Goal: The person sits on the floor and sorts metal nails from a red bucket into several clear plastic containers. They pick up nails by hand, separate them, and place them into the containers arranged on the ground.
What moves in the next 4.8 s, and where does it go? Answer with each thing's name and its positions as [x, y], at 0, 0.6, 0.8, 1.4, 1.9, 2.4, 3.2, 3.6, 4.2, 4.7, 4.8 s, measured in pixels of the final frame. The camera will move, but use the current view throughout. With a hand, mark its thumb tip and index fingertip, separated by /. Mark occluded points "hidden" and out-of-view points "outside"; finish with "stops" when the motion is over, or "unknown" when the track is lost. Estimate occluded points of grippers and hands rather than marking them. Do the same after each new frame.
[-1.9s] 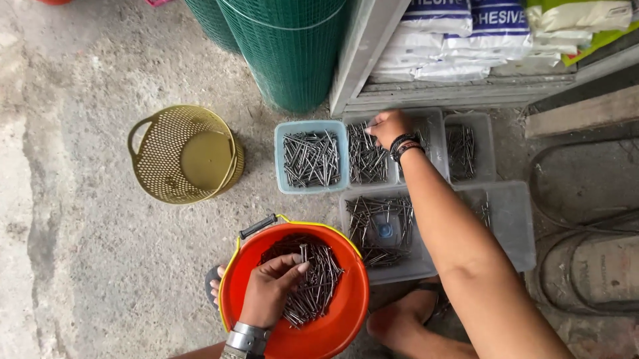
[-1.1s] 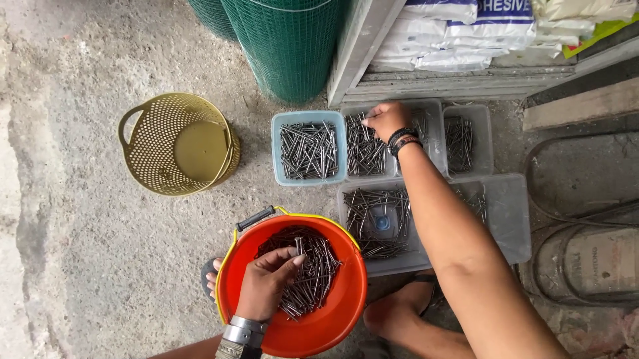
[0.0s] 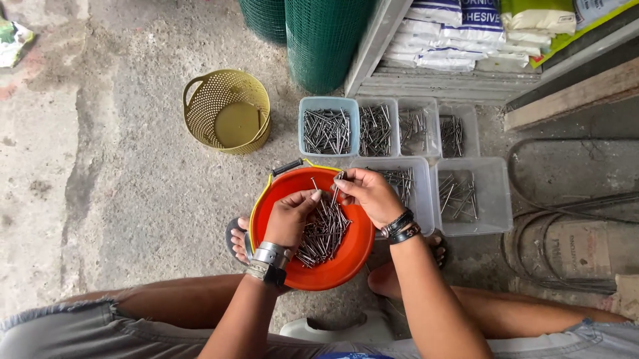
short steel nail: [335, 192] [331, 190] [376, 142] [372, 111] [377, 110] hidden hidden hidden hidden hidden hidden
left hand: [321, 193]/[323, 194] [328, 202]/[327, 198] [325, 205]/[325, 197] [323, 204]/[319, 201] [323, 205]/[320, 202] [326, 193]/[325, 194] [304, 214]/[300, 204] [294, 219]/[295, 210] [313, 228]/[310, 231] [315, 224]/[313, 222] [315, 222]/[313, 220]
right hand: [338, 184]/[335, 179] [334, 178]/[335, 175] [379, 132]/[385, 131] [369, 110]/[373, 110] [373, 108]/[376, 106] [327, 175]/[326, 174] [364, 179]/[365, 174] [307, 218]/[308, 208] [338, 221]/[336, 220] [327, 230]/[326, 229] [328, 230]/[327, 229]

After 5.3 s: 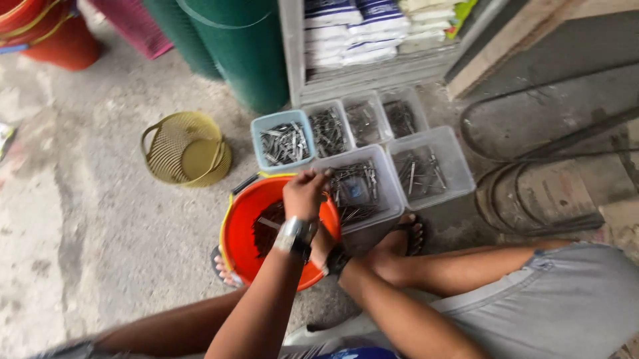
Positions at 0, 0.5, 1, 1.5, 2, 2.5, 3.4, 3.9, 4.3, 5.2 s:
steel nail: [290, 221] [290, 213] [295, 213] [298, 191] hidden hidden hidden hidden hidden hidden
short steel nail: hidden hidden hidden hidden hidden hidden [273, 212] [270, 212] [293, 231] [294, 229]
short steel nail: hidden hidden hidden hidden hidden hidden hidden [295, 214] [296, 228] [292, 221]
left hand: [329, 172]/[325, 176] [272, 169]/[272, 165] [278, 204]/[279, 203] [269, 201]/[266, 197] [285, 233]/[282, 226] [286, 237]/[283, 226] [280, 218]/[281, 214] [279, 222]/[279, 218] [293, 239]/[295, 233] [296, 236]/[296, 232]
right hand: [298, 221]/[295, 225] [292, 209]/[290, 213] [295, 211]/[290, 216] [294, 189]/[296, 194] [309, 212]/[306, 211] [313, 226]/[319, 231] [311, 225]/[316, 224] [295, 210]/[291, 201] [296, 222]/[293, 215] [293, 221]/[291, 208]

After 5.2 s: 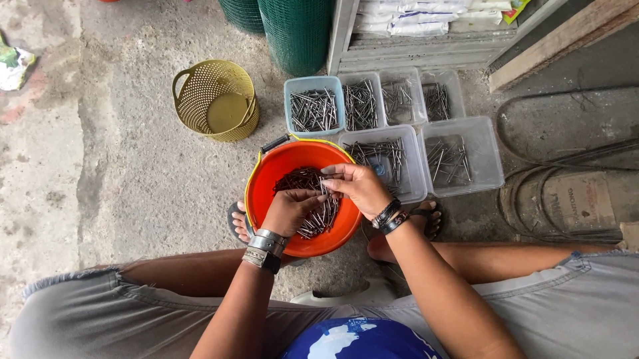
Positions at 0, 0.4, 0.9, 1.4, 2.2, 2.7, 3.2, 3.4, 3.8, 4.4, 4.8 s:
short steel nail: [323, 191] [323, 190] [317, 177] [323, 173] [327, 179] [319, 177] [315, 179] [314, 179] [314, 177] [343, 97] [363, 113]
short steel nail: [323, 183] [322, 178] [448, 103] [451, 116] [345, 158] [372, 116] [357, 92] [355, 93] [364, 80] [358, 110] [371, 106]
left hand: [326, 199]/[325, 195] [329, 197]/[327, 195] [320, 188]/[321, 185] [326, 185]/[325, 179] [331, 179]/[328, 177] [322, 178]/[321, 178] [316, 179]/[317, 180] [315, 179]/[316, 180] [315, 177]/[315, 177] [345, 95]/[346, 98] [368, 107]/[361, 104]
right hand: [325, 183]/[323, 170] [325, 183]/[321, 170] [446, 104]/[445, 97] [451, 108]/[448, 111] [346, 154]/[346, 151] [374, 110]/[373, 106] [355, 92]/[354, 89] [357, 94]/[353, 88] [361, 79]/[365, 84] [365, 108]/[362, 103] [372, 111]/[368, 105]

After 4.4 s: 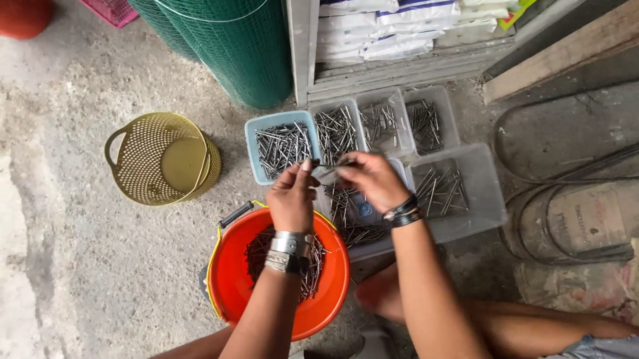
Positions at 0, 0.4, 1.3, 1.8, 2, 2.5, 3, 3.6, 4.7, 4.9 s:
short steel nail: [310, 164] [337, 175] hidden hidden hidden hidden hidden hidden [332, 158] [333, 162]
short steel nail: [330, 171] [345, 171] hidden hidden [438, 106] [360, 138] [328, 125] hidden hidden hidden
left hand: [311, 162]/[314, 163] [342, 169]/[334, 163] [305, 244]/[299, 240] [296, 242]/[293, 241] [299, 242]/[297, 240] [324, 224]/[321, 219] [294, 258]/[282, 243] [310, 233]/[300, 222] [331, 156]/[329, 157] [332, 158]/[330, 158]
right hand: [339, 170]/[335, 161] [346, 178]/[341, 169] [431, 111]/[438, 116] [430, 108]/[432, 105] [436, 100]/[434, 102] [363, 139]/[359, 139] [326, 125]/[325, 122] [328, 135]/[329, 140] [341, 154]/[339, 147] [339, 158]/[338, 151]

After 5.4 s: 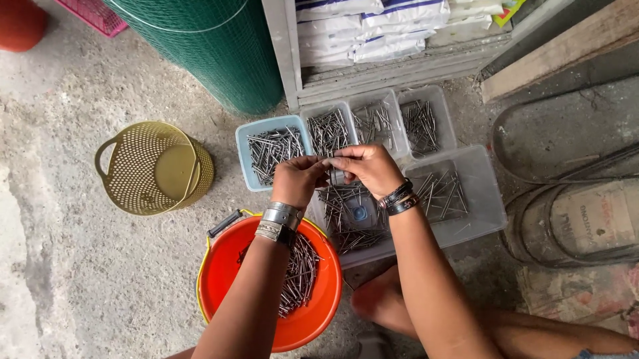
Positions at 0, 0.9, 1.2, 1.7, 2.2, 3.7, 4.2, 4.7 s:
short steel nail: [327, 166] [333, 162] [336, 161] [335, 160] [332, 155] [337, 146] hidden hidden
short steel nail: [332, 171] [337, 166] [341, 156] [339, 157] [339, 152] [345, 146] [409, 127] [443, 123]
left hand: [327, 161]/[325, 162] [333, 159]/[330, 158] [340, 158]/[339, 160] [336, 159]/[335, 160] [334, 153]/[335, 155] [339, 153]/[340, 148] [329, 142]/[322, 132] [285, 244]/[280, 235]
right hand: [332, 162]/[332, 155] [338, 157]/[335, 150] [341, 158]/[338, 147] [341, 159]/[340, 152] [340, 152]/[337, 146] [349, 146]/[347, 140] [410, 121]/[412, 117] [446, 121]/[446, 115]

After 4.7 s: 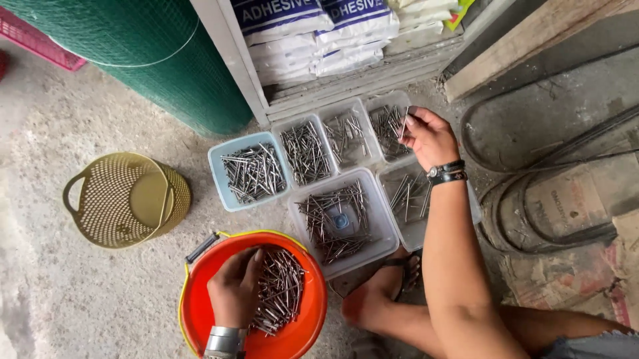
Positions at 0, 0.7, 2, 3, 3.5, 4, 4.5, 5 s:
long steel nail: hidden hidden [253, 313] [215, 302] [228, 247] [271, 248] hidden hidden
steel nail: hidden hidden [262, 276] [264, 281] [273, 290] [264, 306] [262, 301] [261, 294]
left hand: [262, 258]/[256, 250] [264, 290]/[264, 279] [262, 318]/[274, 315] [235, 315]/[240, 302] [241, 252]/[241, 242] [287, 265]/[283, 254] [298, 258]/[294, 247] [247, 301]/[243, 289]
right hand: [407, 122]/[406, 115] [318, 186]/[315, 181] [265, 292]/[273, 275] [276, 294]/[275, 279] [283, 293]/[280, 282] [266, 308]/[266, 302] [268, 306]/[274, 307] [271, 297]/[266, 286]

